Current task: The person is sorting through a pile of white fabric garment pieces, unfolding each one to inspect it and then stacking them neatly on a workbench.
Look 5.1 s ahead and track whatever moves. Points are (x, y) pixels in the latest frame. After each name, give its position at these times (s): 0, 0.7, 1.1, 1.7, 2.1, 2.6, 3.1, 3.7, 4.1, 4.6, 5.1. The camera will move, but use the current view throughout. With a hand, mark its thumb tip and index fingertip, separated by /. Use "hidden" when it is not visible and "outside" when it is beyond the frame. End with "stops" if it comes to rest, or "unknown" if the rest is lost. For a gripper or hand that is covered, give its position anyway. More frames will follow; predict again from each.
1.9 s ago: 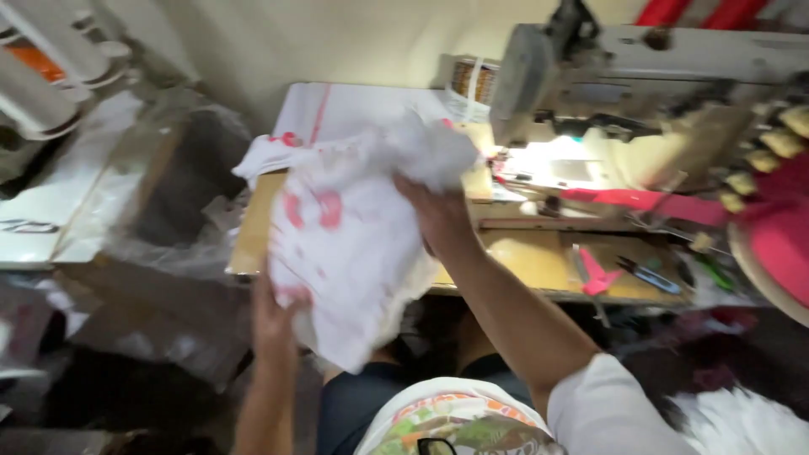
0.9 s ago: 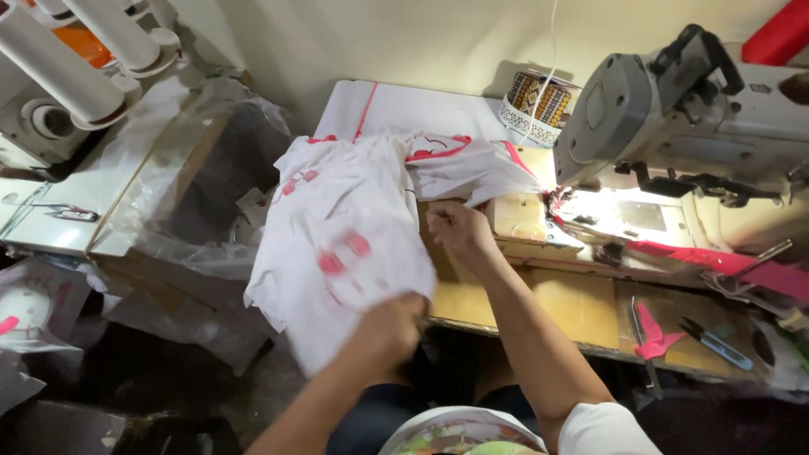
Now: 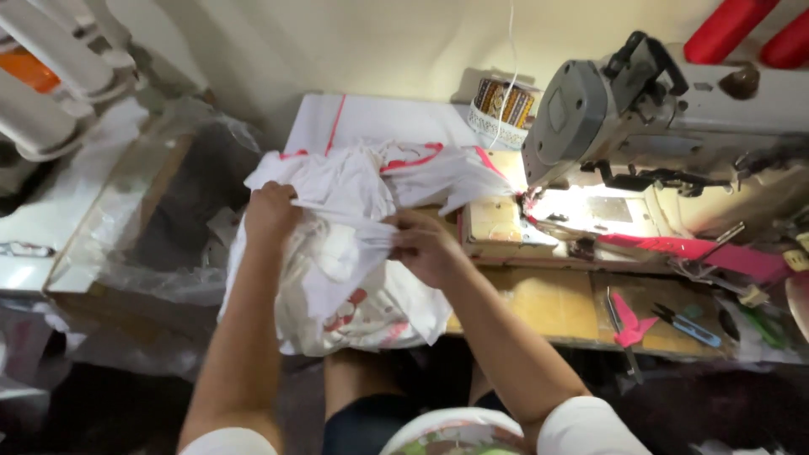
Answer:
white Hello Kitty garment piece: (354, 253) (394, 299) (395, 294) (412, 263) (425, 267) (363, 301) (375, 304) (398, 296) (412, 304) (479, 280) (470, 288)
left hand: (292, 204)/(292, 190) (338, 267)/(343, 243) (325, 232)/(330, 233) (292, 234)/(308, 235) (342, 252)/(347, 240) (270, 285)/(275, 272) (323, 258)/(326, 258) (353, 247)/(362, 239) (399, 232)/(402, 232) (492, 217)/(502, 210) (465, 209)/(468, 211)
right hand: (390, 243)/(385, 233) (457, 335)/(453, 329) (469, 348)/(467, 348) (532, 294)/(530, 293) (537, 294)/(535, 291) (443, 358)/(445, 359) (450, 357)/(450, 360) (459, 362)/(459, 356) (459, 359)/(460, 356) (504, 322)/(507, 324) (498, 318)/(496, 317)

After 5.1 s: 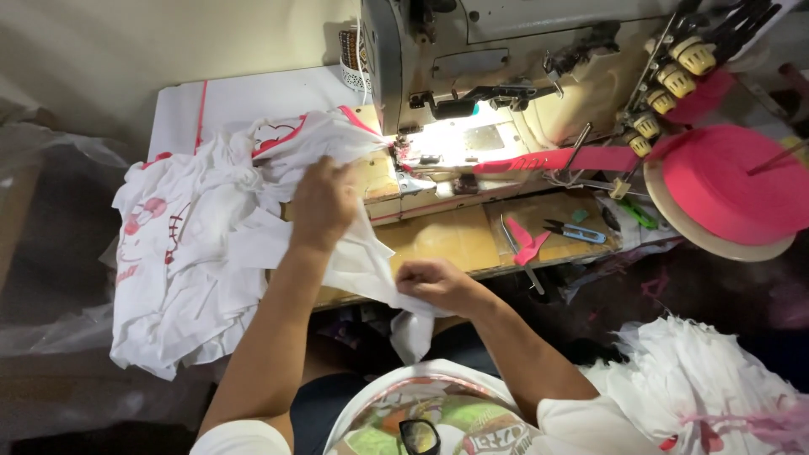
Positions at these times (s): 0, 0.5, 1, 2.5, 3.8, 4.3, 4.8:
white Hello Kitty garment piece: (360, 259) (276, 263) (380, 270) (370, 203) (387, 215) (378, 186) (389, 201)
left hand: (337, 181)/(342, 182) (183, 136)/(168, 128) (386, 197)/(391, 189) (339, 228)/(353, 215) (417, 264)/(388, 225) (366, 163)/(351, 138) (392, 286)/(395, 289)
right hand: (392, 282)/(392, 280) (332, 300)/(322, 281) (430, 286)/(428, 288) (413, 236)/(413, 227) (466, 253)/(464, 249) (428, 225)/(433, 232) (446, 275)/(433, 275)

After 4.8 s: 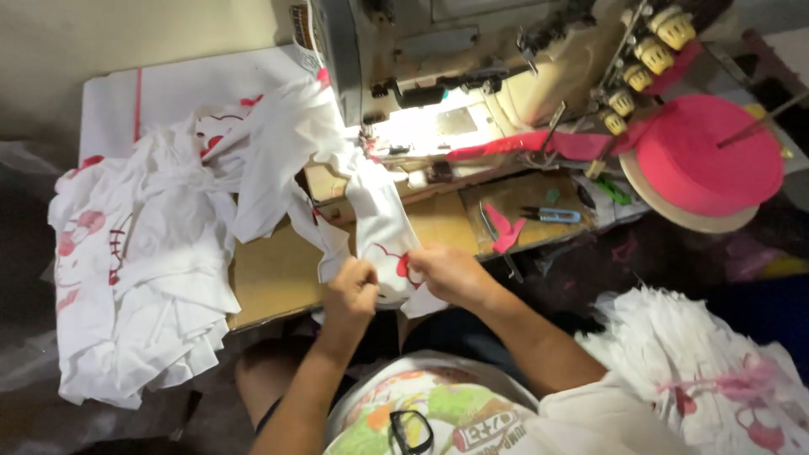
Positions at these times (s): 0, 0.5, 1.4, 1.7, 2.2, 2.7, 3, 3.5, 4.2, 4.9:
white Hello Kitty garment piece: (360, 196) (374, 215) (309, 163) (297, 150) (271, 114) (332, 231) (405, 253) (245, 248) (329, 250) (341, 209)
left hand: (371, 286)/(374, 289) (382, 299)/(389, 285) (337, 155)/(315, 146) (352, 180)/(343, 147) (310, 111)/(315, 98) (378, 276)/(358, 273) (350, 279)/(348, 242) (308, 307)/(294, 299) (343, 198)/(360, 175) (368, 228)/(380, 240)
right hand: (426, 268)/(412, 269) (459, 187)/(450, 193) (389, 207)/(389, 213) (387, 206)/(389, 177) (376, 192)/(370, 170) (384, 239)/(359, 246) (497, 232)/(500, 223) (304, 236)/(291, 231) (390, 243)/(385, 243) (416, 213)/(417, 219)

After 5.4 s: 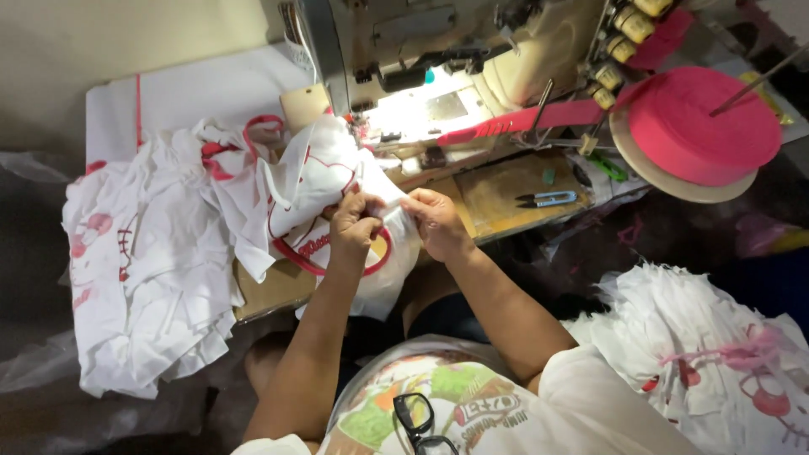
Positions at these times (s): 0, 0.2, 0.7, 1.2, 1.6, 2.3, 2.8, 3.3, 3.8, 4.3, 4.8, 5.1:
white Hello Kitty garment piece: (335, 209) (343, 202) (339, 202) (338, 198) (320, 200) (252, 125) (257, 146) stops
white Hello Kitty garment piece: hidden hidden hidden hidden hidden hidden hidden (196, 283) outside (255, 285) (274, 343) (269, 359)
left hand: (375, 231)/(381, 212) (379, 220)/(361, 176) (342, 152)/(329, 125) (347, 267)/(356, 261) (319, 172)/(322, 172) (176, 88)/(173, 48) (187, 269)/(184, 244) (230, 335)/(240, 306) outside (223, 315)/(241, 311) (232, 387)/(210, 397) (194, 386)/(173, 355)
right hand: (402, 207)/(409, 214) (415, 224)/(421, 228) (391, 225)/(390, 229) (402, 229)/(399, 207) (385, 180)/(373, 175) (504, 216)/(498, 211) (499, 203)/(496, 190) (281, 277)/(261, 261) (332, 387)/(346, 380) (341, 266)/(325, 242) (375, 351)/(349, 324) (421, 363)/(366, 341)

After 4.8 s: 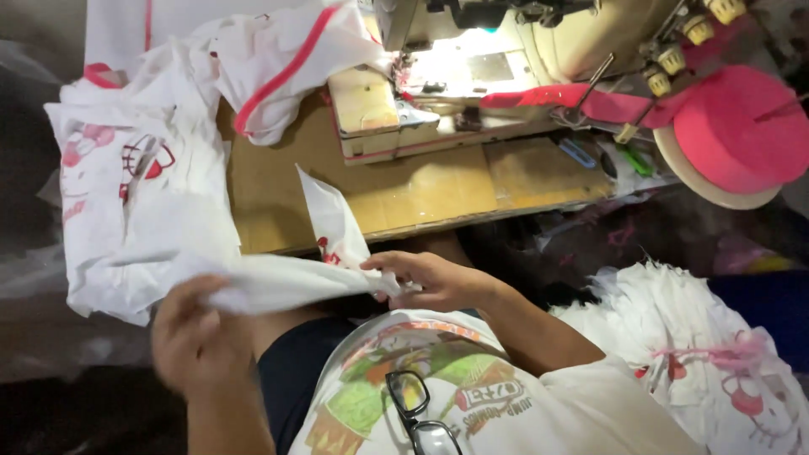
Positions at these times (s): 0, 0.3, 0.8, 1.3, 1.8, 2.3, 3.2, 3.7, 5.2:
white Hello Kitty garment piece: (291, 272) (291, 285) (325, 181) (283, 85) (241, 196) (278, 167) (328, 176) (376, 149) (388, 129)
left hand: (245, 309)/(221, 316) (211, 300)/(190, 265) (269, 102)/(216, 35) (137, 29)/outside (328, 182)/(317, 156) (348, 126)/(309, 97) (407, 112)/(406, 84) (335, 192)/(338, 178) (411, 195)/(410, 167)
right hand: (392, 296)/(367, 266) (447, 312)/(387, 284) (407, 216)/(392, 185) (405, 176)/(401, 143) (359, 266)/(350, 251) (390, 203)/(383, 197) (446, 196)/(444, 204) (432, 202)/(431, 210) (422, 167)/(430, 171)

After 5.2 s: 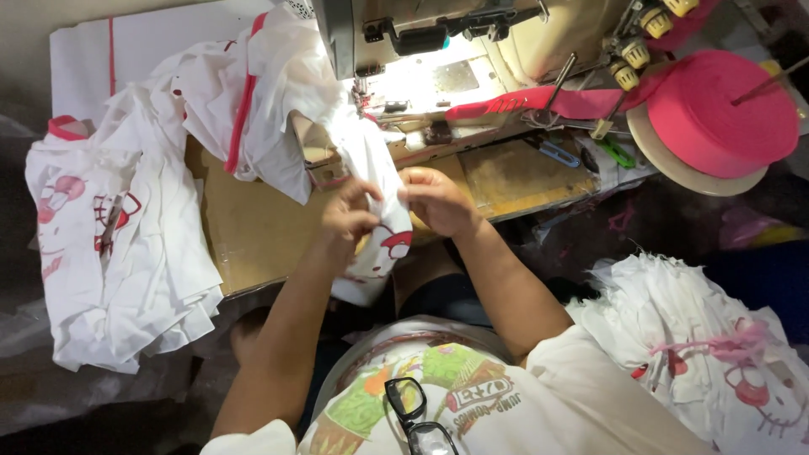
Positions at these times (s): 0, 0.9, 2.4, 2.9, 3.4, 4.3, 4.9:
white Hello Kitty garment piece: (354, 158) (370, 186) (292, 78) (291, 74) (393, 224) (273, 201) (355, 209)
left hand: (384, 222)/(380, 193) (372, 252)/(382, 235) (337, 114)/(331, 84) (272, 95)/(274, 76) (353, 224)/(346, 195) (251, 165)/(230, 175) (361, 163)/(360, 136)
right hand: (394, 190)/(402, 193) (429, 158)/(433, 151) (377, 148)/(368, 134) (385, 171)/(376, 148) (434, 178)/(431, 178) (298, 253)/(305, 231) (429, 213)/(430, 216)

